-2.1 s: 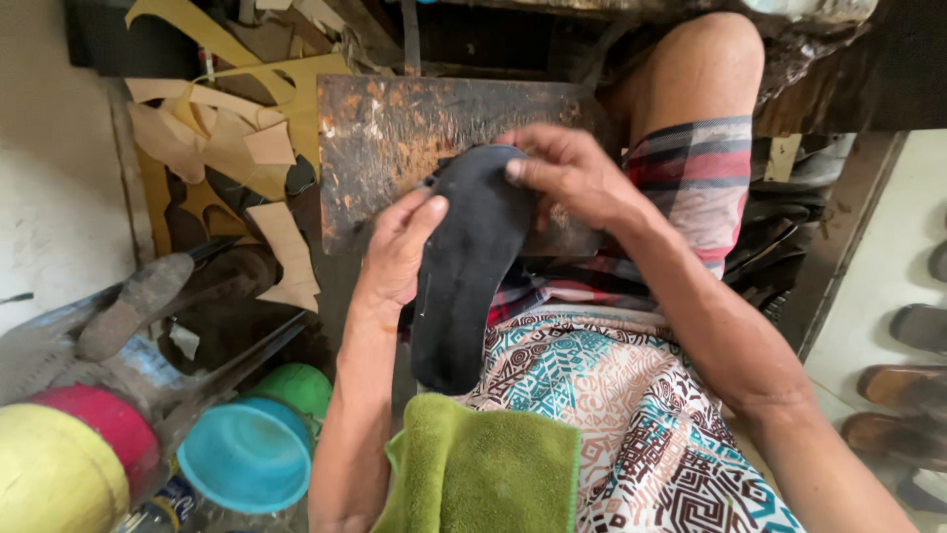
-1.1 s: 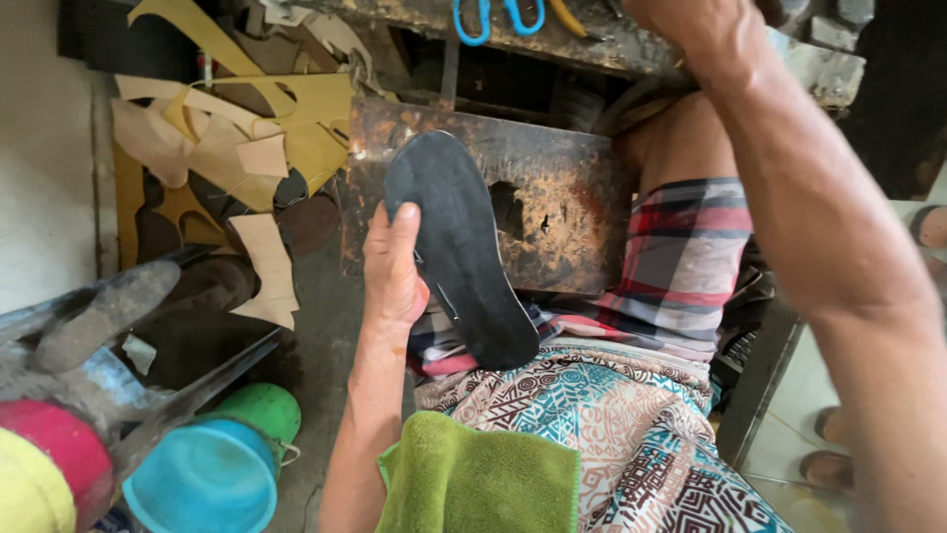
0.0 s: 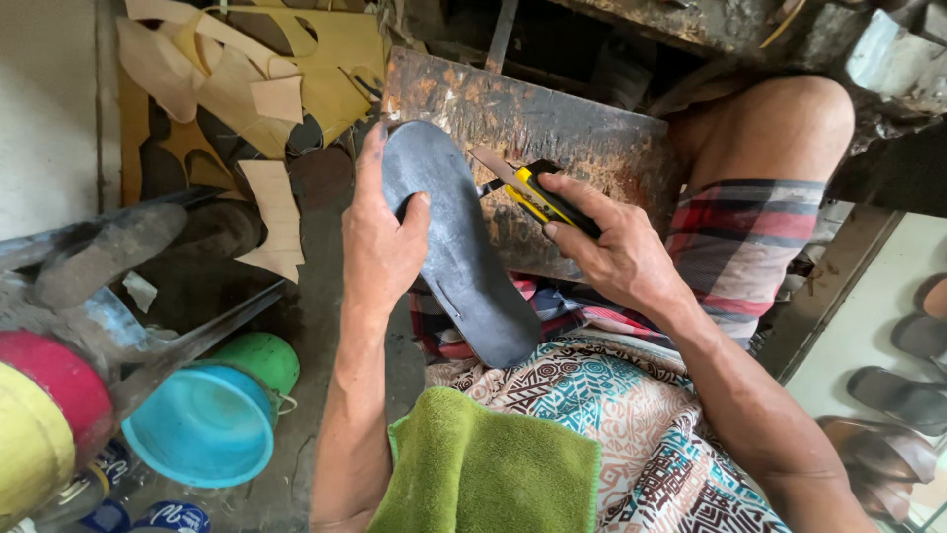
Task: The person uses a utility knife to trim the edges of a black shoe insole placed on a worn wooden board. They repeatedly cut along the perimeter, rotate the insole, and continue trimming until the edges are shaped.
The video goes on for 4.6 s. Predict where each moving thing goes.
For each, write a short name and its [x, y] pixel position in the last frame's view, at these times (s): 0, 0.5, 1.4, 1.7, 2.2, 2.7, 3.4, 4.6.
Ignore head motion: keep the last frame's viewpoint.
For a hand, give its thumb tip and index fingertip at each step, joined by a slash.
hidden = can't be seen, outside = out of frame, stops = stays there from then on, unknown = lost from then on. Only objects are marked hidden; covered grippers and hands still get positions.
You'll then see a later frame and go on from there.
yellow and black utility knife: [543, 198] [523, 198] [517, 191] [518, 194] [522, 205] [525, 219] [533, 241] [536, 268]
left hand: [417, 196]/[374, 121] [418, 203]/[373, 130] [423, 203]/[378, 132] stops
right hand: [548, 230]/[541, 178] [534, 221]/[522, 173] [535, 216]/[512, 172] [533, 221]/[508, 174] [534, 230]/[510, 184] [539, 247]/[513, 199] [542, 266]/[520, 218] [541, 295]/[532, 248]

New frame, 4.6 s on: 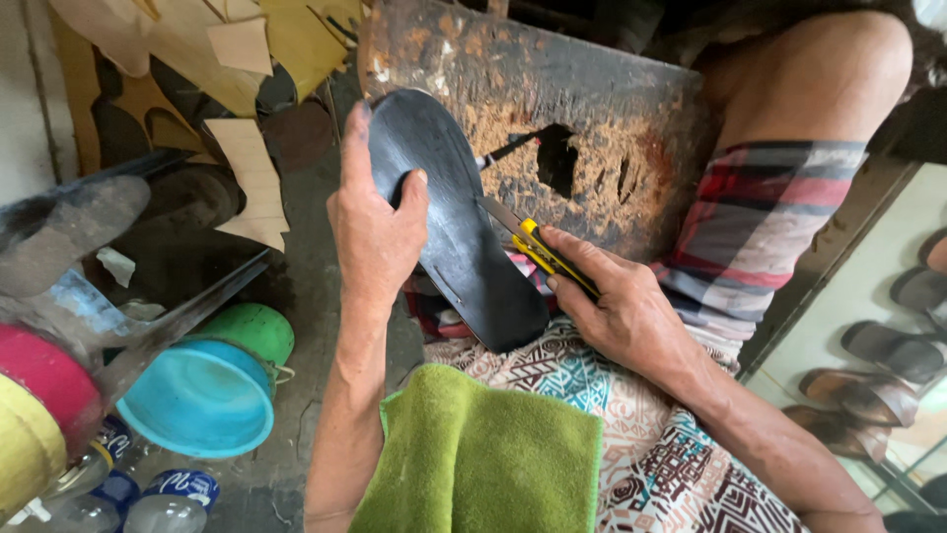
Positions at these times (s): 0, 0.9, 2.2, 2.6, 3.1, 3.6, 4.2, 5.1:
yellow and black utility knife: [547, 250] [530, 176] [533, 192] [534, 202] [537, 219] [548, 248] [544, 188] [531, 190]
right hand: [553, 280]/[543, 229] [550, 212]/[534, 153] [551, 223]/[529, 166] [551, 232]/[532, 176] [551, 249]/[534, 192] [563, 277]/[547, 219] [559, 225]/[554, 167] [547, 224]/[535, 170]

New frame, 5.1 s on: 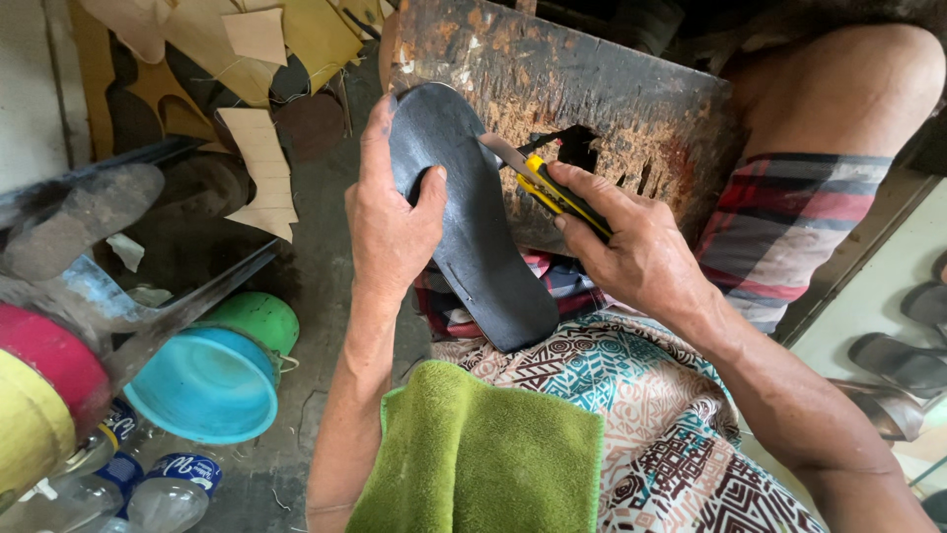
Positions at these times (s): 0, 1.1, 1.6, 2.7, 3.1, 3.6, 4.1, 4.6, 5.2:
yellow and black utility knife: [550, 187] [556, 215] [566, 248] [611, 245] [573, 194] [569, 202] [578, 217] [585, 208] [573, 208]
left hand: [432, 170]/[383, 98] [432, 173]/[384, 105] [432, 173]/[384, 104] [428, 163]/[415, 148] [430, 141]/[422, 138] [429, 144]/[425, 142] [438, 144]/[431, 158] [441, 150]/[430, 162] [445, 157]/[434, 163]
right hand: [565, 222]/[556, 167] [570, 249]/[557, 190] [577, 274]/[564, 216] [627, 290]/[623, 221] [587, 233]/[585, 173] [583, 236]/[575, 178] [591, 247]/[573, 198] [606, 231]/[575, 192] [589, 226]/[554, 190]

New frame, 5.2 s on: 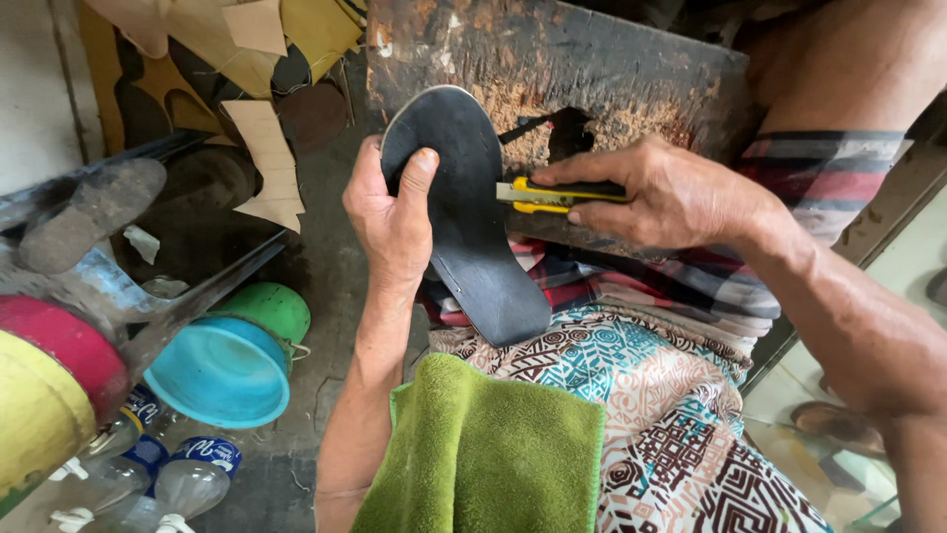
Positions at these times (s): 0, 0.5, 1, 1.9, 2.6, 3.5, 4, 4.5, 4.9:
black shoe insole: [463, 216] [468, 211] [463, 218] [472, 209] [434, 228] [468, 285] [473, 283] [470, 285] [479, 276]
yellow and black utility knife: [556, 195] [582, 194] [567, 193] [580, 200] [612, 185] [614, 244] [607, 237] [580, 224] [597, 237]
left hand: [424, 146]/[413, 153] [422, 150]/[412, 158] [422, 155]/[410, 161] [430, 147]/[419, 158] [406, 121]/[409, 97] [470, 185]/[466, 137] [476, 191]/[476, 141] [467, 187]/[464, 156] [479, 188]/[476, 146]
right hand: [572, 213]/[536, 176] [611, 215]/[567, 173] [597, 208]/[547, 172] [609, 219]/[567, 185] [629, 218]/[620, 165] [634, 269]/[624, 234] [616, 266]/[614, 229] [587, 241]/[580, 209] [599, 268]/[601, 230]

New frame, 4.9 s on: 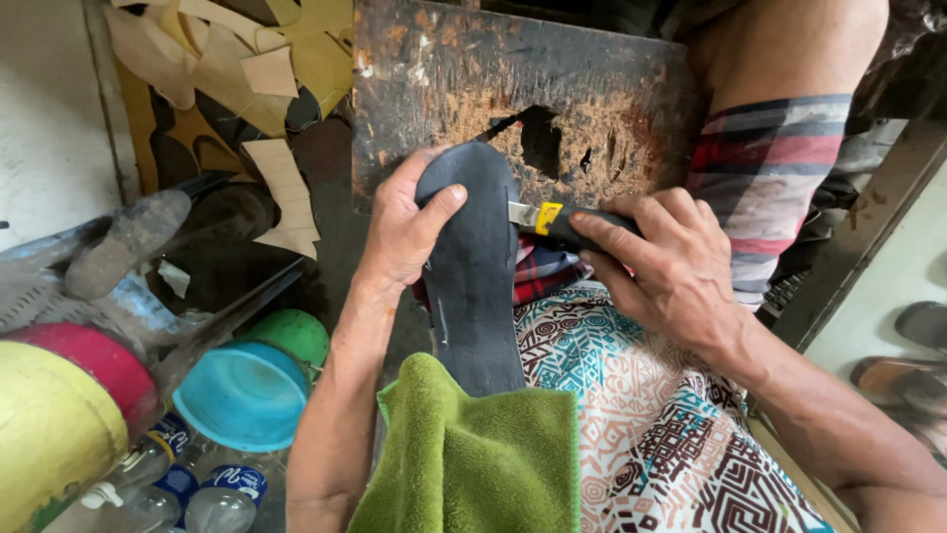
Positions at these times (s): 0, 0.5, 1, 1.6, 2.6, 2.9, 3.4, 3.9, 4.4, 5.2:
black shoe insole: [469, 271] [466, 267] [469, 263] [466, 262] [468, 256] [466, 254] [471, 255] [469, 256] [474, 257] [485, 258]
yellow and black utility knife: [573, 224] [569, 213] [577, 223] [552, 201] [568, 195] [552, 188] [584, 204] [555, 186] [576, 203] [598, 94]
right hand: [578, 253]/[575, 216] [579, 241]/[573, 205] [587, 253]/[585, 216] [562, 221]/[557, 192] [578, 219]/[572, 189] [564, 210]/[556, 178] [595, 233]/[592, 195] [562, 210]/[557, 180] [590, 234]/[584, 197] [556, 202]/[561, 131]

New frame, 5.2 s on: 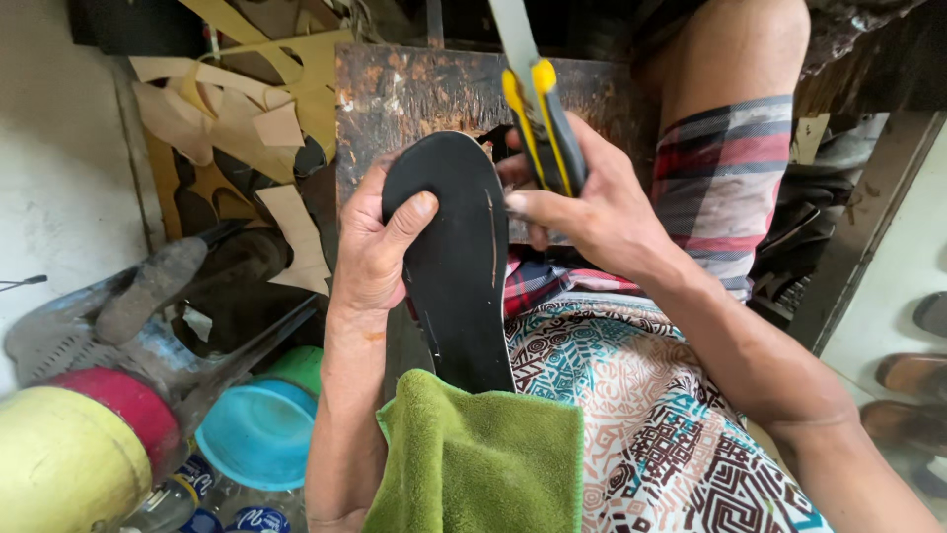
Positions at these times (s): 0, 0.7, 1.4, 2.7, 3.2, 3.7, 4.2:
black shoe insole: [454, 264] [462, 263] [429, 265] [405, 225] [396, 234] stops
yellow and black utility knife: [539, 107] [546, 92] [570, 240] [465, 178] [442, 183] [435, 183] [441, 197]
left hand: [431, 190]/[426, 155] [422, 194]/[414, 148] [370, 200]/[356, 190] [342, 141]/[326, 131] [340, 162]/[327, 158] [344, 165]/[331, 160] [349, 166]/[333, 163]
right hand: [511, 206]/[512, 143] [510, 200]/[509, 126] [602, 261]/[570, 226] [478, 195]/[458, 158] [456, 201]/[432, 164] [456, 199]/[426, 166] [461, 210]/[436, 180]

